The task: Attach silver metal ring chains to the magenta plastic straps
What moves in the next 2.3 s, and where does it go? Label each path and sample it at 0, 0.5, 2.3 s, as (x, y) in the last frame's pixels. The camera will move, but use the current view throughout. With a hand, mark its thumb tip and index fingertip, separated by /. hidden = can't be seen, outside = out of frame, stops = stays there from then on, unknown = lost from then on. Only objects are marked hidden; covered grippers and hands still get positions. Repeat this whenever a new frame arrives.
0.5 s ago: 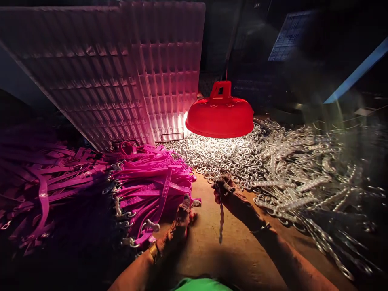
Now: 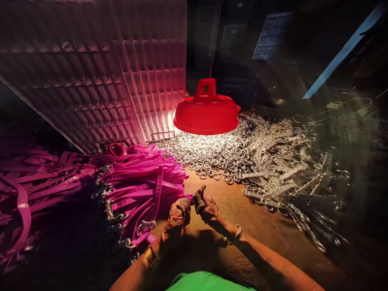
silver metal chain: (219, 236) (223, 239) (255, 249)
right hand: (195, 200)/(193, 200) (197, 202)/(197, 207) (212, 255)/(212, 245)

